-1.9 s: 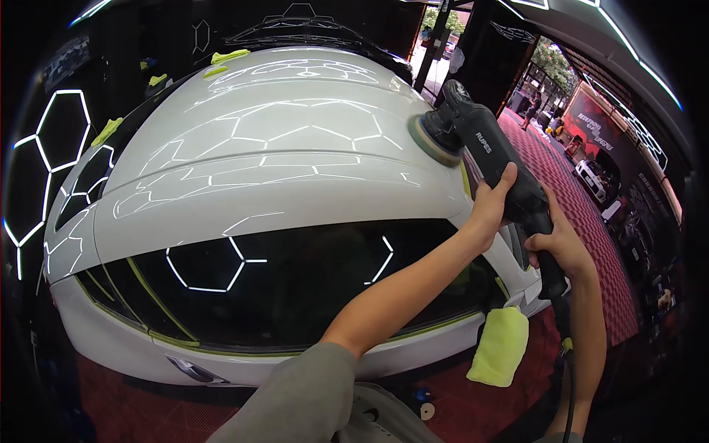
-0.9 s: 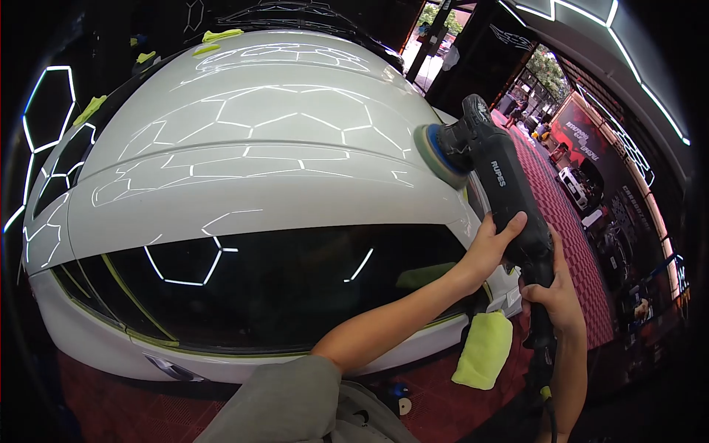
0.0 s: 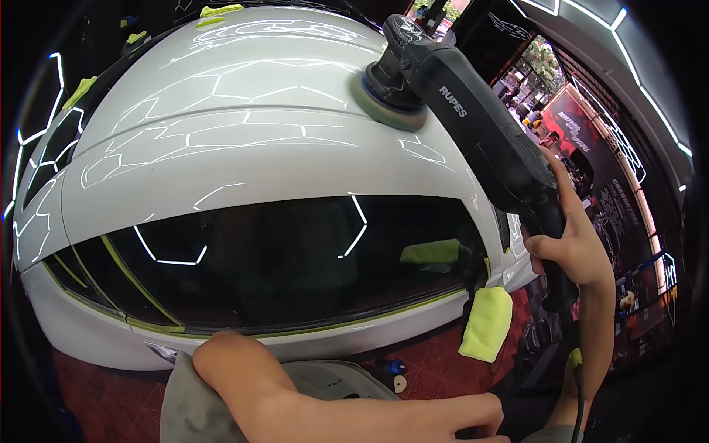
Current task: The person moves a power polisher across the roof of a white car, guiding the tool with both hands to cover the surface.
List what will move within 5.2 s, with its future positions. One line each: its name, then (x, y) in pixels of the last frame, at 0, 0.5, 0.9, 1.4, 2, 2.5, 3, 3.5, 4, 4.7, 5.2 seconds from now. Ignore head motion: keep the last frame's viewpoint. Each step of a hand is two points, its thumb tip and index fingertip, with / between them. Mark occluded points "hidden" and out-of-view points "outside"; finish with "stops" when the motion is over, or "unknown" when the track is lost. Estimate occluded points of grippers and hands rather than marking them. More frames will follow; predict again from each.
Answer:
black power polisher: (471, 116) (360, 60) (227, 43) (125, 78) (52, 125) (37, 146) (74, 112) (205, 59) (397, 81) (498, 143) (518, 173)
left hand: outside outside (83, 389)/(41, 310) (114, 84)/(194, 50) (40, 138)/(89, 88) (31, 153)/(64, 110) (61, 122)/(112, 79) (214, 75)/(286, 64) (438, 117)/(439, 104) (525, 183)/(509, 160) (536, 210)/(524, 192)
right hand: (537, 243)/(537, 146) (493, 204)/(468, 72) (387, 170)/(341, 29) (207, 172)/(198, 19) (81, 180)/(90, 71) (64, 182)/(61, 102) (118, 172)/(122, 63) (343, 201)/(322, 37) (487, 234)/(489, 113) (526, 257)/(540, 183) (529, 270)/(546, 211)

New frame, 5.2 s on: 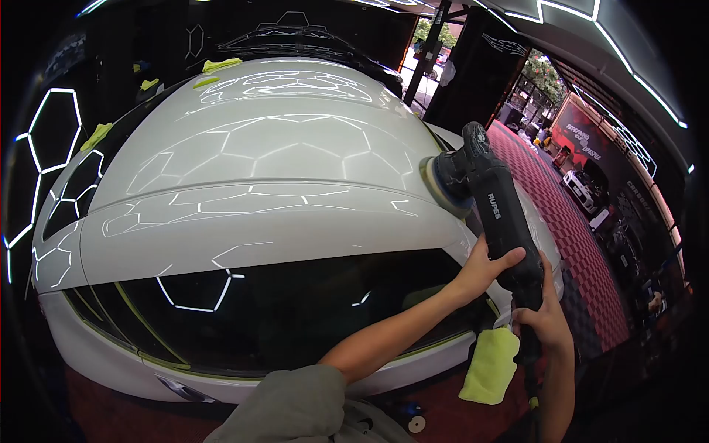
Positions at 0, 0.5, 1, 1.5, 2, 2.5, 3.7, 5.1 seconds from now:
black power polisher: (500, 210) (497, 198) (425, 149) (265, 116) (135, 129) (91, 149) (110, 132) (433, 117)
left hand: (521, 248)/(512, 228) (514, 226)/(505, 219) (461, 175)/(458, 163) (282, 120)/(325, 113) (129, 136)/(174, 113) (83, 155)/(116, 130) (103, 128)/(138, 107) (452, 118)/(463, 124)
right hand: (518, 314)/(537, 245) (514, 295)/(530, 233) (498, 264)/(495, 170) (369, 231)/(351, 102) (173, 201)/(181, 104) (112, 196)/(122, 121) (140, 162)/(149, 105) (497, 192)/(482, 131)

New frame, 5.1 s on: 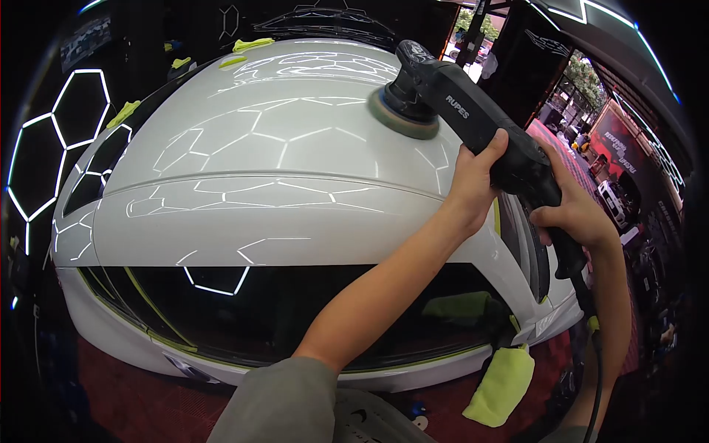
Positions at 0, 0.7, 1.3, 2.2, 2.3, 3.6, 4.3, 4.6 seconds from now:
black power polisher: (474, 117) (529, 171) (521, 147) (338, 55) (299, 52) (143, 86) (148, 81) (179, 61)
left hand: (497, 123)/(508, 129) (552, 193)/(542, 186) (540, 158)/(530, 160) (343, 54)/(367, 61) (306, 52)/(338, 51) (139, 85)/(172, 80) (144, 78)/(173, 81) (179, 46)/(207, 62)
right hand: (538, 218)/(529, 141) (561, 263)/(567, 200) (550, 225)/(554, 177) (407, 123)/(397, 61) (359, 112)/(358, 51) (148, 108)/(161, 68) (149, 99)/(157, 67) (187, 78)/(199, 43)

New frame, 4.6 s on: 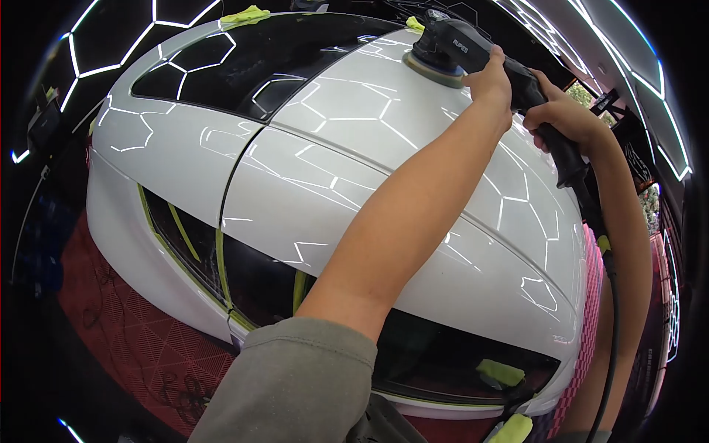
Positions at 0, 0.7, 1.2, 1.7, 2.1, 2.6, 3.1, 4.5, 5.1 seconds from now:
black power polisher: (483, 58) (560, 124) (587, 164) (599, 187) (609, 213) (613, 235) (613, 248) (602, 196) (565, 132)
left hand: (495, 44)/(482, 72) (572, 117)/(552, 132) (596, 157)/(579, 163) (607, 183)/(591, 187) (618, 210)/(602, 213) (623, 237)/(605, 237) (623, 253)/(604, 251) (615, 203)/(593, 206) (582, 134)/(556, 144)
right hand: (530, 121)/(524, 72) (589, 200)/(589, 149) (604, 233)/(609, 189) (611, 250)/(617, 209) (616, 268)/(623, 232) (615, 287)/(622, 255) (612, 298)/(621, 269) (613, 263)/(619, 221) (595, 213)/(594, 161)

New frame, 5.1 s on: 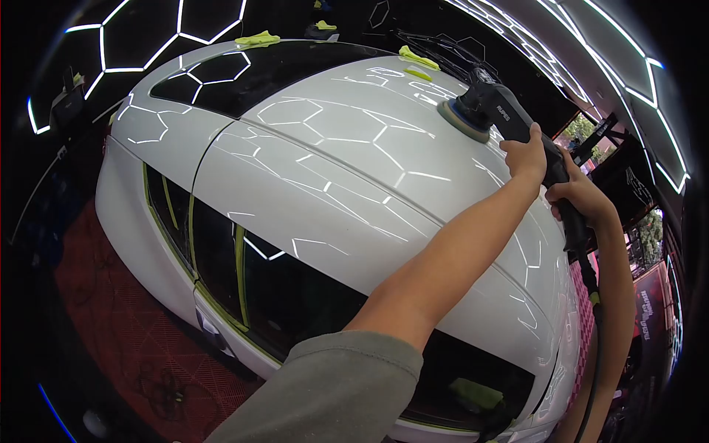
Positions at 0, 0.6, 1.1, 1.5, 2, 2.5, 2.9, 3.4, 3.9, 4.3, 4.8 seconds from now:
black power polisher: (513, 122) (452, 76) (390, 47) (360, 46) (339, 67) (312, 86) (363, 77) (417, 68) (416, 75) (402, 110) (441, 119)
left hand: (533, 122)/(512, 141) (468, 70)/(460, 99) (401, 38)/(408, 69) (371, 36)/(379, 67) (360, 52)/(381, 76) (340, 74)/(369, 83) (399, 72)/(414, 89) (440, 65)/(446, 80) (443, 71)/(451, 91) (453, 119)/(447, 133) (491, 125)/(483, 142)
right hand: (551, 195)/(549, 147) (489, 134)/(495, 90) (417, 86)/(429, 52) (400, 91)/(407, 50) (409, 146)/(401, 66) (419, 195)/(394, 82) (453, 180)/(440, 88) (474, 136)/(468, 82) (477, 154)/(472, 89) (504, 240)/(487, 122) (531, 246)/(517, 141)

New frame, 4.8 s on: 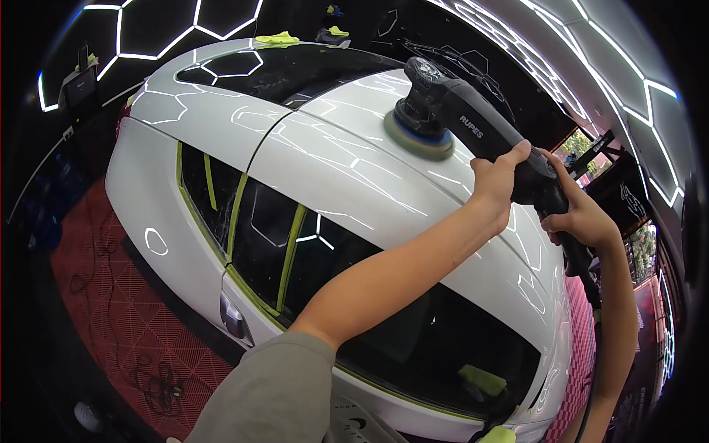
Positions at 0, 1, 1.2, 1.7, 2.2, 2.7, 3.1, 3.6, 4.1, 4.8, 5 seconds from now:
black power polisher: (485, 131) (483, 110) (490, 125) (526, 184) (523, 149) (518, 132) (530, 161) (550, 213) (547, 177) (546, 164) (551, 181)
left hand: (522, 138)/(511, 150) (508, 115)/(494, 130) (524, 135)/(508, 148) (567, 210)/(537, 211) (549, 158)/(541, 169) (539, 136)/(540, 145) (560, 175)/(551, 182) (590, 244)/(558, 233) (577, 195)/(556, 196) (569, 175)/(551, 180) (577, 197)/(553, 200)
right hand: (550, 224)/(538, 151) (526, 182)/(523, 130) (542, 211)/(537, 147) (575, 288)/(574, 207) (563, 235)/(562, 173) (552, 198)/(553, 154) (568, 247)/(567, 186) (583, 310)/(592, 233) (580, 263)/(582, 202) (573, 237)/(575, 190) (579, 261)/(582, 205)

